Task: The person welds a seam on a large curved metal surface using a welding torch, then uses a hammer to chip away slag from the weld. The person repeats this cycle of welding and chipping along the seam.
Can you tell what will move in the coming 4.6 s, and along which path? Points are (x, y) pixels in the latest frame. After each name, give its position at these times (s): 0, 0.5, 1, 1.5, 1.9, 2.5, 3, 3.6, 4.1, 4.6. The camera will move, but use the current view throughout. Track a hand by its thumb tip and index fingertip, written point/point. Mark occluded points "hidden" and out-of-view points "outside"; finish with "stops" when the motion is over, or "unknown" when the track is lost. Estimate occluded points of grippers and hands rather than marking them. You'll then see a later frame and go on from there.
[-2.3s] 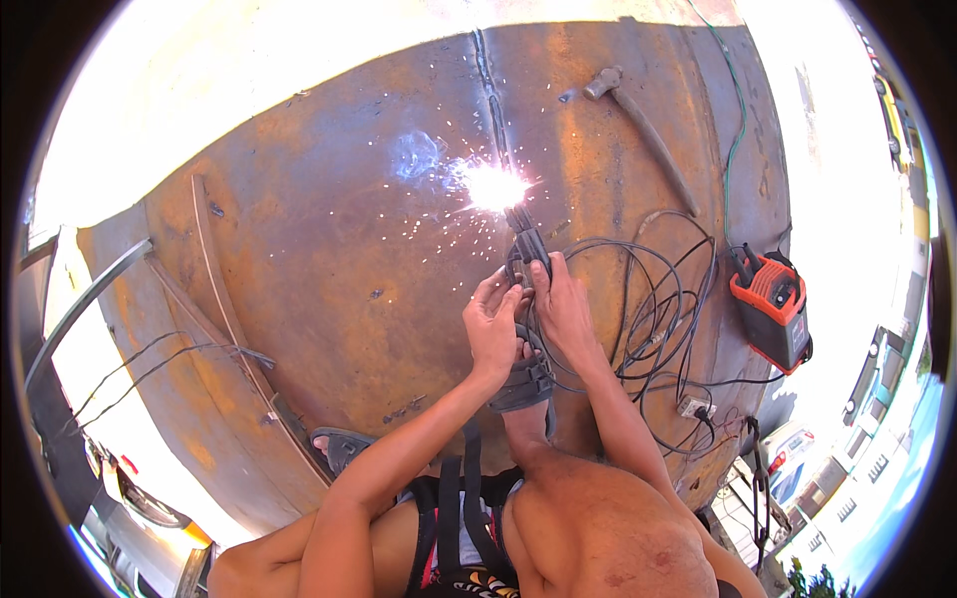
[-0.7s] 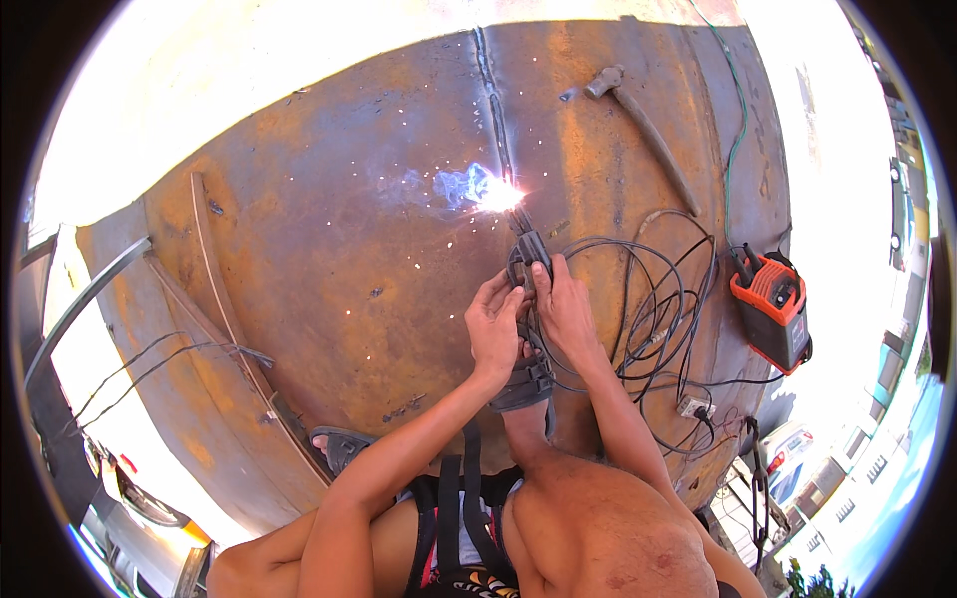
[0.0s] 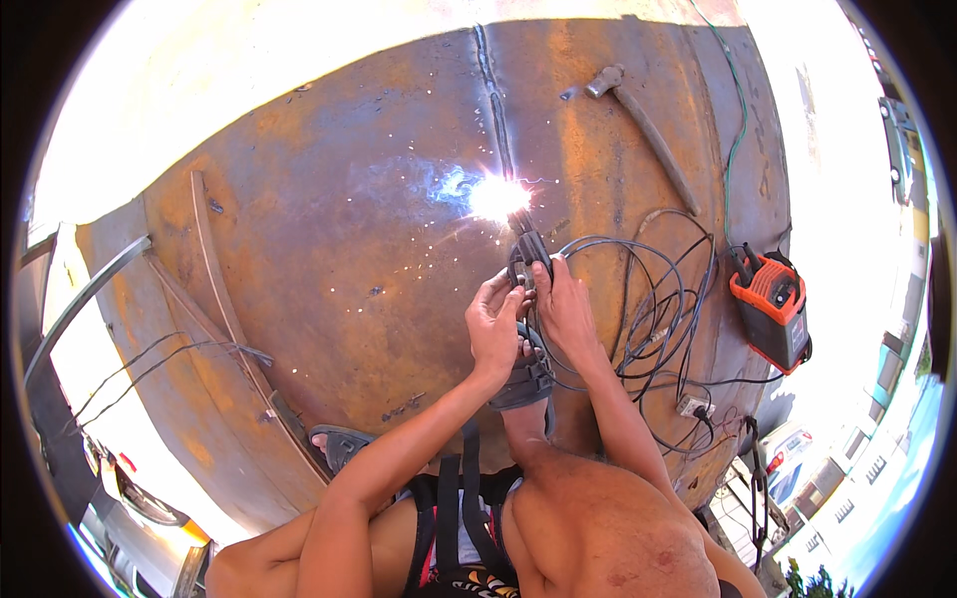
black welding electrode holder: (532, 253) (488, 245) (440, 190) (455, 202) (431, 240) (420, 250) (312, 320) (139, 501) (92, 504) (66, 446)
ball-peen hammer: (646, 126) (646, 126) (646, 126) (646, 126) (646, 126) (646, 126) (646, 126) (633, 124) (596, 158) (529, 291)
coiled black welding cable: (619, 306) (619, 306) (619, 306) (619, 306) (619, 306) (619, 306) (619, 306) (619, 306) (619, 306) (513, 357)
left hand: (517, 287)/(512, 274) (479, 274)/(474, 255) (607, 391)/(618, 376) (552, 360)/(546, 340) (560, 374)/(558, 346) (433, 290)/(439, 273) (318, 328)/(329, 320) (126, 509)/(145, 486) (92, 515)/(100, 489) unknown
right hand: (537, 265)/(548, 268) (494, 280)/(515, 252) (433, 239)/(467, 182) (453, 267)/(488, 198) (438, 292)/(463, 230) (448, 313)/(469, 238) (648, 160)/(668, 131) (648, 165)/(662, 152) (605, 199)/(614, 192) (573, 324)/(572, 289)

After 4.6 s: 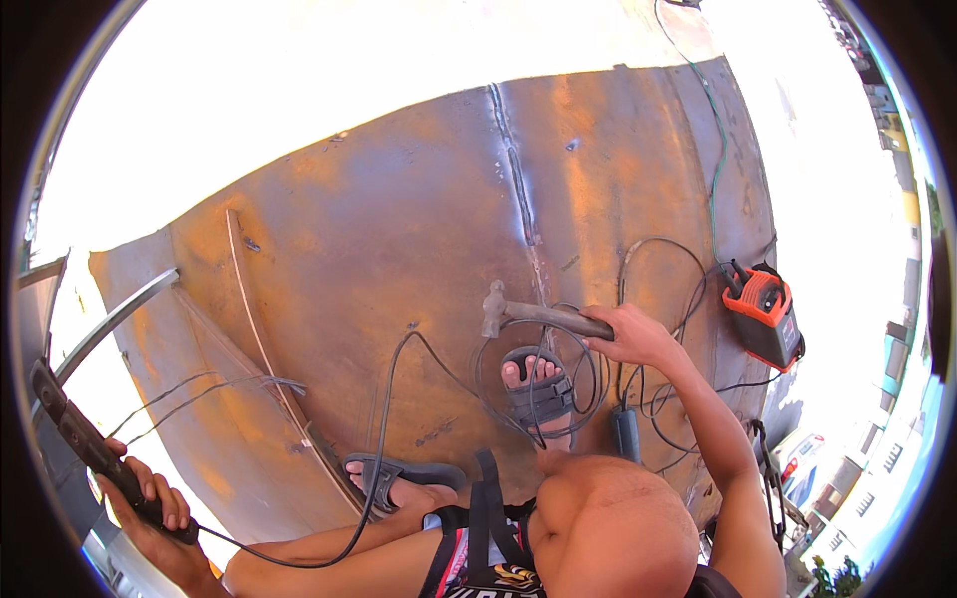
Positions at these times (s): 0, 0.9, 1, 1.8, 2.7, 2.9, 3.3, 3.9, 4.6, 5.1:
black welding electrode holder: (108, 460) (226, 370) (230, 374) (176, 516) (167, 581) (180, 574) (204, 582) (208, 588) stops
ball-peen hammer: (550, 317) (669, 477) (664, 477) (640, 278) (554, 191) (560, 188) (564, 195) (543, 207) (560, 215) (556, 227)
coiled black welding cable: (541, 374) (615, 426) (610, 426) (535, 388) stops
left hand: (98, 473)/(115, 440) (207, 354)/(254, 356) (211, 362)/(256, 362) (169, 528)/(180, 501) (175, 586)/(176, 552) outside/(181, 565) outside/(203, 564) outside/(209, 571) stops
right hand: (590, 343)/(587, 313) (686, 503)/(695, 482) (683, 507)/(692, 486) (643, 303)/(630, 297) (558, 216)/(572, 194) (562, 216)/(578, 191) (563, 220)/(577, 196) (542, 231)/(560, 206) (556, 243)/(575, 216) (554, 259)/(572, 232)

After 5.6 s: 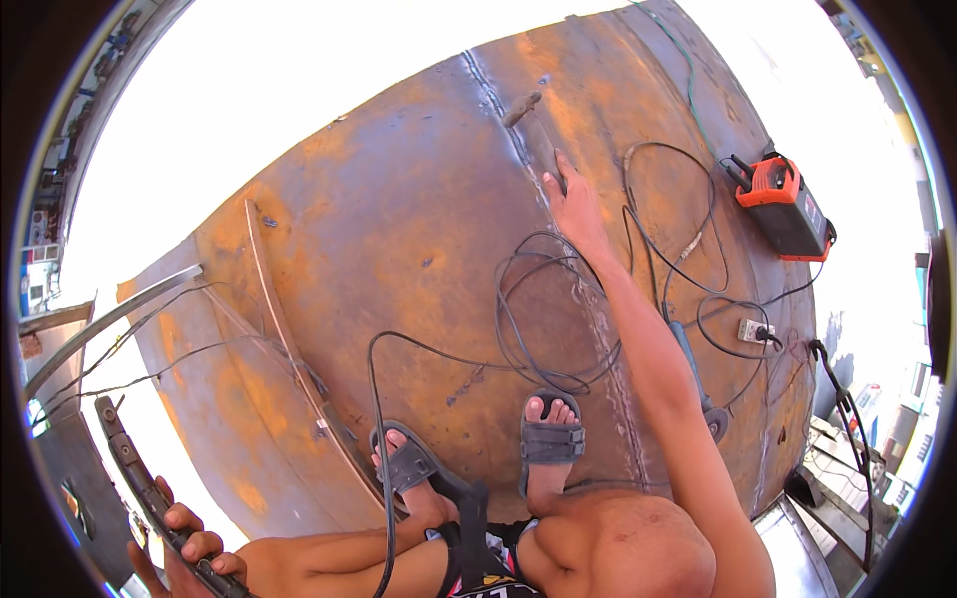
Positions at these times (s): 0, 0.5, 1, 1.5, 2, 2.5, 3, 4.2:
ball-peen hammer: (546, 155) (550, 161) (567, 162) (554, 170) (549, 177) (571, 177) (555, 183) (545, 122)
left hand: (128, 541)/(154, 486) (134, 540)/(155, 482) (155, 535)/(161, 515) (136, 557)/(164, 492) (146, 568)/(169, 508) (146, 548)/(165, 489) (140, 568)/(162, 509) (140, 545)/(172, 490)
right hand: (547, 173)/(559, 151) (558, 183)/(569, 160) (566, 188)/(577, 167) (558, 194)/(569, 171) (561, 204)/(571, 180) (573, 207)/(585, 183) (557, 214)/(568, 193) (542, 142)/(551, 125)

